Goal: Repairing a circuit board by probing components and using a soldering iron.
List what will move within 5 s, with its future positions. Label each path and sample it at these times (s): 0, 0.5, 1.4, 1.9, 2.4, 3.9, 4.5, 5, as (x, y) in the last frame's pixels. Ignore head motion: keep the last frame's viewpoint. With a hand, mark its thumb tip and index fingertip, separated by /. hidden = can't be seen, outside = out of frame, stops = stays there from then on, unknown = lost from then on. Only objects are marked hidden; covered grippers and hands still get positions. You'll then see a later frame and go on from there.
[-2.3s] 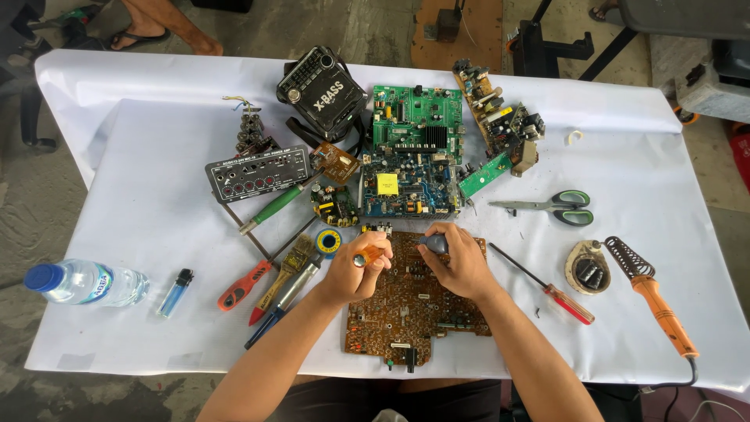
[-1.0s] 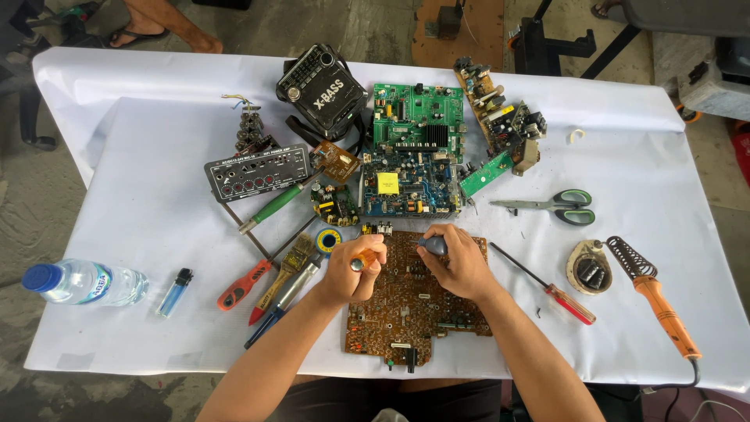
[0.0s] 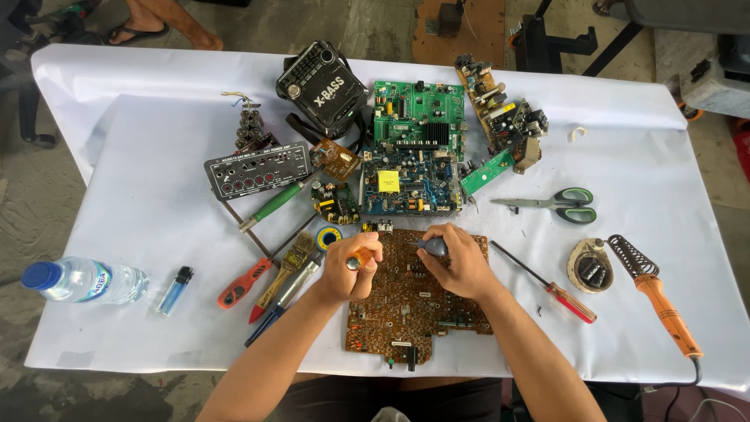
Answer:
blue-gray-handled screwdriver: (431, 246) (423, 247) (420, 247) (417, 250) (411, 252) (414, 251) (415, 254) (414, 257)
right hand: (422, 253)/(426, 240) (414, 252)/(415, 239) (413, 251)/(411, 241) (410, 256)/(409, 244) (405, 258)/(404, 245) (406, 255)/(406, 243) (407, 260)/(406, 247) (407, 263)/(406, 251)

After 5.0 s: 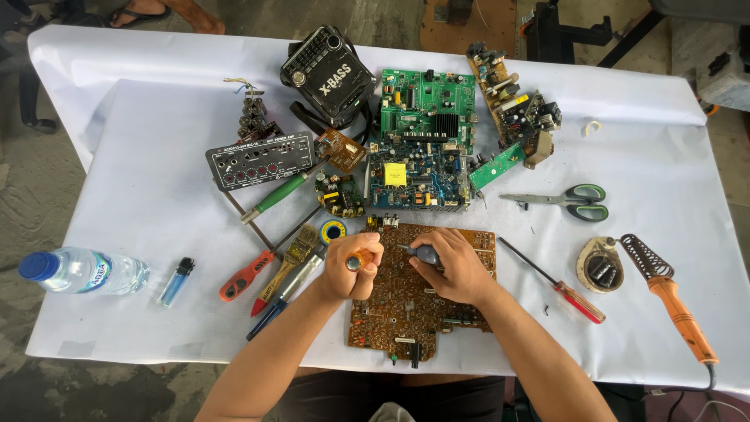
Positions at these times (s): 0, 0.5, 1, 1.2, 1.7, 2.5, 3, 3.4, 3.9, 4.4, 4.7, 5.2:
blue-gray-handled screwdriver: (422, 253) (420, 253) (429, 248) (430, 242) (433, 244) (433, 247) (432, 256) (438, 247) (442, 248) (441, 244) (440, 246) (434, 254)
right hand: (414, 260)/(414, 247) (411, 259)/(411, 247) (418, 255)/(418, 241) (421, 246)/(423, 235) (423, 249)/(424, 237) (424, 252)/(425, 241) (422, 264)/(421, 253) (429, 253)/(429, 243) (430, 255)/(432, 246) (433, 250)/(433, 241) (431, 254)/(431, 243) (425, 262)/(425, 250)

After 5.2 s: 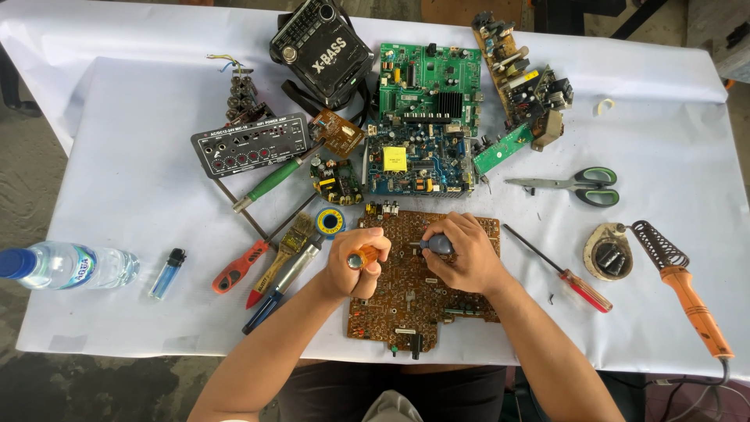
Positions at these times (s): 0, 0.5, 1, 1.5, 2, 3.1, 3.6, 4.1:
blue-gray-handled screwdriver: (436, 244) (437, 248) (434, 244) (428, 246) (427, 247) (421, 254) stops
left hand: (375, 268)/(384, 232) (374, 269)/(385, 234) (375, 270)/(386, 233) (371, 269)/(380, 230) (369, 266)/(379, 230) (364, 261)/(371, 223) (367, 263)/(372, 225) (369, 267)/(376, 227)
right hand: (426, 253)/(427, 240) (428, 258)/(426, 245) (423, 252)/(422, 238) (418, 252)/(417, 239) (418, 252)/(417, 241) (411, 260)/(409, 245) (407, 260)/(403, 249) (408, 262)/(403, 251)

